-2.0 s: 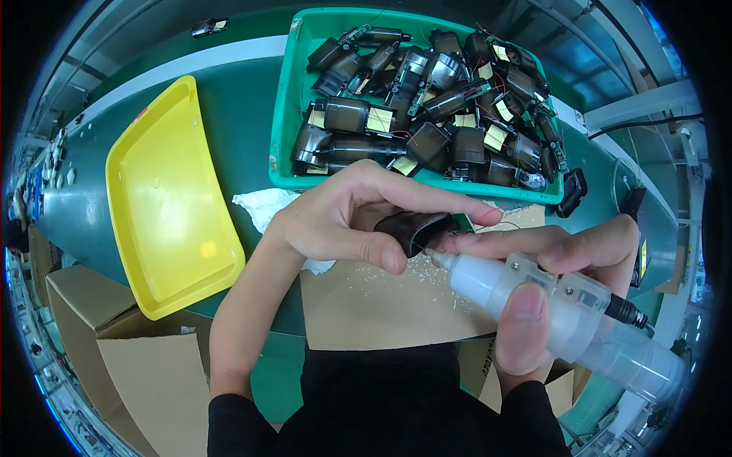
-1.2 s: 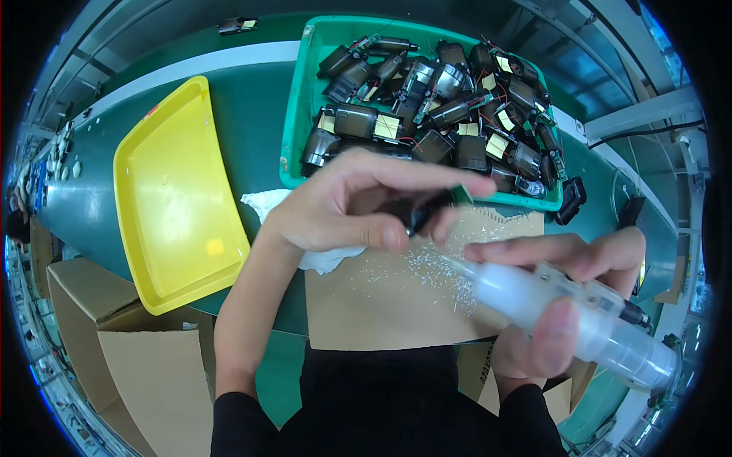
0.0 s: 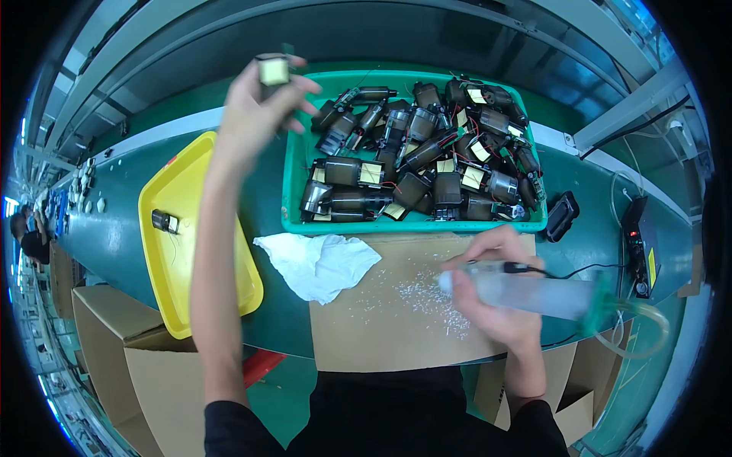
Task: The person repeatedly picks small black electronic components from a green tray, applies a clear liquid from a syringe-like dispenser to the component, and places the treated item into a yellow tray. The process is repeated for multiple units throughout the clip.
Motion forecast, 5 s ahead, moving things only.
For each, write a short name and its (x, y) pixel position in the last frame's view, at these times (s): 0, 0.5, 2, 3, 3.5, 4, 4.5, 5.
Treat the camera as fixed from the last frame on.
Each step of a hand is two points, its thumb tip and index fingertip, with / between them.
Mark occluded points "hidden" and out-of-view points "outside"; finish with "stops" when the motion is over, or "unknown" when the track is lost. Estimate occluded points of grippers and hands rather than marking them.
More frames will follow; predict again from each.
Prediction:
syringe-like glue dispenser: (532, 294) (552, 326) (510, 341) (513, 347) (514, 352) (528, 352) (511, 294) (542, 313)
black electronic component: (272, 75) (402, 246) (390, 262) (385, 268) (384, 269) (351, 239) (245, 241) (186, 242)
black electronic component: (351, 173) (351, 173) (351, 173) (351, 173) (351, 173) (351, 173) (351, 173) (335, 152)
left hand: (306, 83)/(301, 63) (390, 231)/(443, 199) (376, 290)/(437, 236) (373, 303)/(444, 242) (367, 306)/(446, 247) (386, 274)/(411, 218) (212, 180)/(219, 152) (341, 172)/(347, 134)
right hand: (455, 275)/(477, 257) (533, 290)/(554, 253) (458, 313)/(520, 266) (462, 318)/(518, 277) (465, 327)/(526, 280) (506, 326)/(539, 285) (454, 281)/(472, 270) (491, 277)/(517, 262)

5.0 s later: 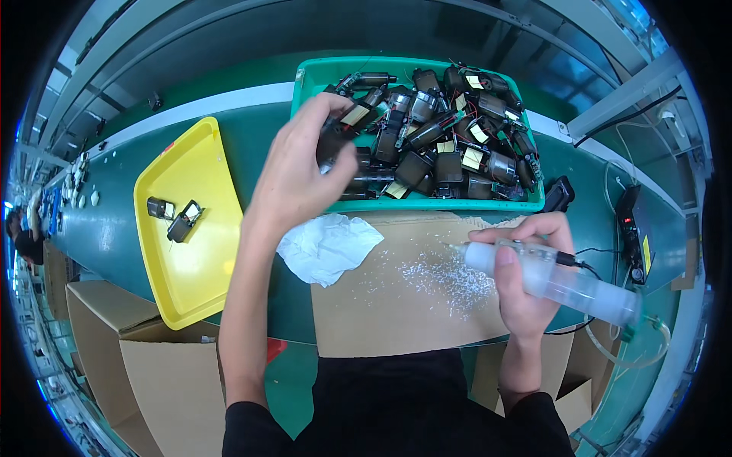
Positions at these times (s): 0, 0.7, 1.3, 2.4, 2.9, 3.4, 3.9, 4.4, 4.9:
syringe-like glue dispenser: (549, 282) (540, 298) (527, 299) (514, 314) (512, 323) (511, 326) (510, 326) (511, 327) (529, 304)
black electronic component: (341, 129) (401, 218) (409, 224) (402, 233) (394, 238) (387, 243) (382, 244) (379, 245) (242, 206)
left hand: (346, 150)/(353, 113) (388, 229)/(432, 185) (399, 254)/(435, 200) (397, 269)/(431, 210) (388, 281)/(430, 216) (384, 292)/(432, 225) (382, 292)/(433, 226) (383, 290)/(433, 226) (240, 168)/(237, 136)
right hand: (498, 248)/(522, 233) (511, 271)/(541, 230) (473, 268)/(521, 235) (456, 284)/(513, 249) (453, 291)/(507, 255) (458, 294)/(517, 260) (457, 294)/(518, 259) (467, 297)/(522, 260) (470, 278)/(510, 250)

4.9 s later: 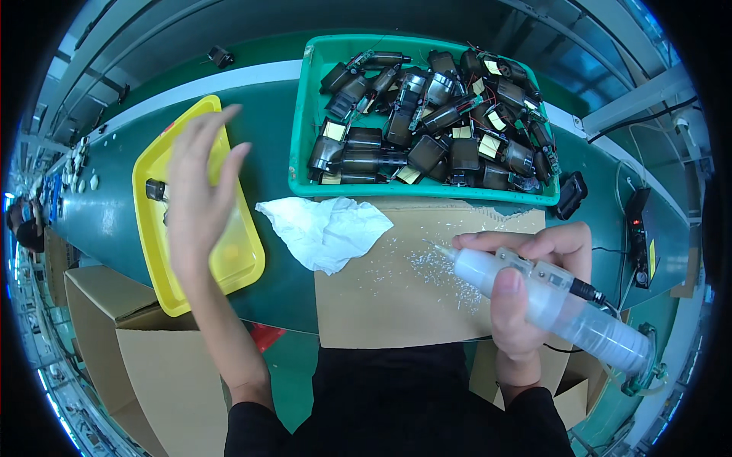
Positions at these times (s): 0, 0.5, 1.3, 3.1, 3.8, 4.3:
syringe-like glue dispenser: (549, 306) (561, 319) (595, 315) (570, 319) (543, 312) (540, 317)
black electronic component: (252, 188) (165, 166) stops
black electronic component: (327, 147) (352, 159) (402, 184) (180, 155) stops
black electronic component: (372, 161) (372, 161) hidden (416, 196) (423, 216) (422, 220)
left hand: (242, 147)/(240, 113) (354, 139)/(350, 111) (403, 126)/(462, 137) (401, 161)/(458, 161) (394, 225)/(450, 198) (398, 246)/(461, 195)
right hand: (491, 275)/(531, 246) (506, 285)/(548, 256) (590, 283)/(603, 247) (557, 284)/(581, 243) (501, 280)/(550, 239) (496, 284)/(547, 244)

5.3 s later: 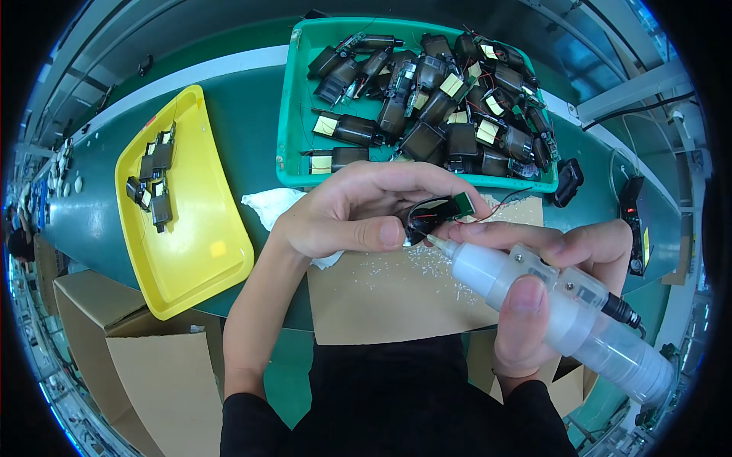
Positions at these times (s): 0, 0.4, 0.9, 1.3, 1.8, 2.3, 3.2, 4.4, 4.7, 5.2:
syringe-like glue dispenser: (560, 318) (559, 321) (560, 321) (562, 324) (565, 278) (541, 271) (527, 272) (551, 325) (545, 321) (545, 329)
black electronic component: (429, 217) (430, 219) (431, 221) (430, 220) (169, 162) (187, 141) stops
black electronic component: (313, 15) (313, 15) (313, 15) (313, 15) (313, 15) (397, 7) (326, 54) (418, 212) (412, 215) (409, 221)
left hand: (404, 246)/(468, 193) (402, 245)/(460, 197) (405, 246)/(461, 201) (408, 247)/(462, 198) (191, 156)/(193, 99) (377, 21)/(396, 14) (323, 55)/(338, 35) (393, 239)/(454, 194) (393, 247)/(453, 198) (391, 272)/(456, 210)
right hand: (526, 281)/(563, 242) (529, 288)/(562, 245) (531, 287)/(560, 246) (539, 291)/(563, 248) (492, 257)/(534, 222) (489, 248)/(504, 223) (473, 245)/(492, 224) (504, 308)/(555, 253) (491, 296)/(547, 251) (479, 307)/(544, 256)

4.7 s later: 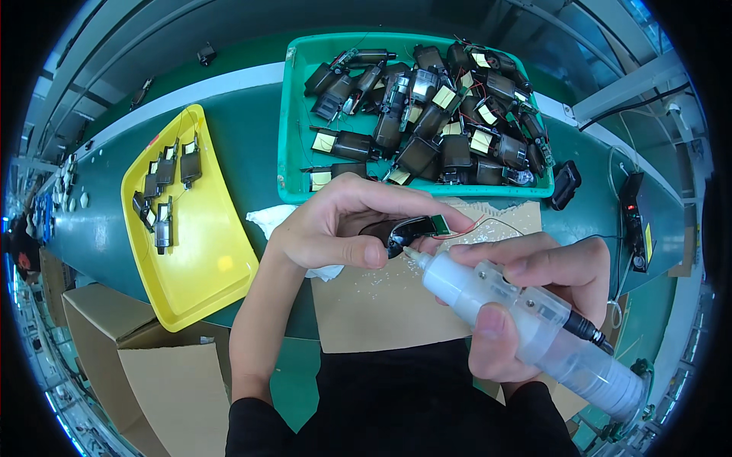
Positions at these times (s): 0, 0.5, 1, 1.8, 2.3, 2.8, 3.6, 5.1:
syringe-like glue dispenser: (528, 331) (528, 338) (529, 341) (524, 347) (523, 350) (522, 347) (552, 328) (565, 322)
black electronic component: (403, 233) (401, 238) (401, 242) (395, 249) (393, 251) (395, 252) (198, 227) (198, 227)
black electronic component: (365, 83) (365, 83) (365, 83) (365, 83) (365, 83) (365, 83) (365, 83) (432, 222)
left hand: (383, 266)/(444, 213) (383, 288)/(447, 225) (379, 294)/(446, 230) (372, 305)/(445, 235) (368, 306)/(445, 241) (369, 308)/(448, 241) (291, 106)/(293, 83) (419, 215)/(473, 180)
right hand: (475, 309)/(530, 264) (465, 318)/(527, 269) (465, 325)/(528, 275) (464, 331)/(531, 282) (468, 340)/(533, 285) (474, 347)/(536, 291) (512, 327)/(531, 276) (561, 308)/(577, 257)

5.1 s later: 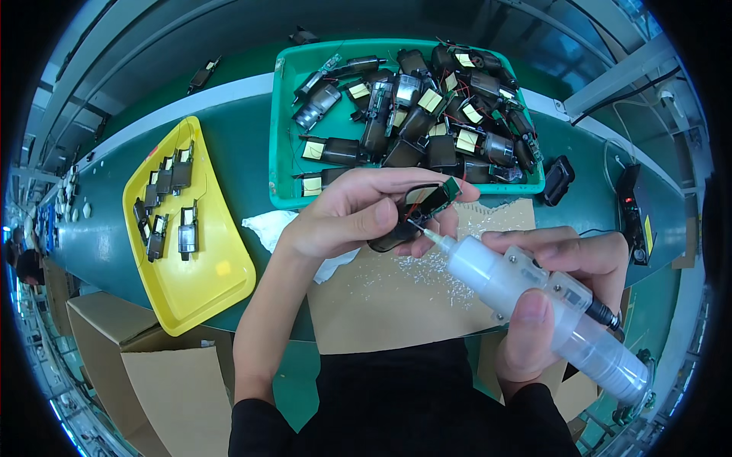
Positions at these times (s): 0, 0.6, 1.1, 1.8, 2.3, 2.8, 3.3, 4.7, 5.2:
syringe-like glue dispenser: (544, 313) (529, 324) (527, 336) (524, 342) (522, 346) (520, 348) (523, 350) (504, 283) (527, 281)
black electronic component: (409, 218) (419, 224) (418, 230) (412, 239) (410, 246) (409, 248) (410, 246) (165, 204) (165, 204)
black electronic component: (303, 37) (303, 37) (303, 37) (303, 37) (303, 37) (303, 37) (303, 37) (421, 38) (356, 96)
left hand: (391, 211)/(454, 178) (395, 243)/(448, 198) (390, 256)/(447, 209) (383, 267)/(444, 218) (389, 280)/(446, 230) (384, 281)/(445, 235) (382, 280)/(444, 233) (418, 40)/(426, 23) (355, 51)/(405, 68)
right hand: (533, 297)/(558, 247) (495, 305)/(544, 263) (484, 325)/(541, 279) (486, 335)/(542, 284) (482, 348)/(541, 293) (483, 348)/(543, 294) (498, 354)/(551, 294) (465, 267)/(477, 254) (482, 260)/(499, 246)

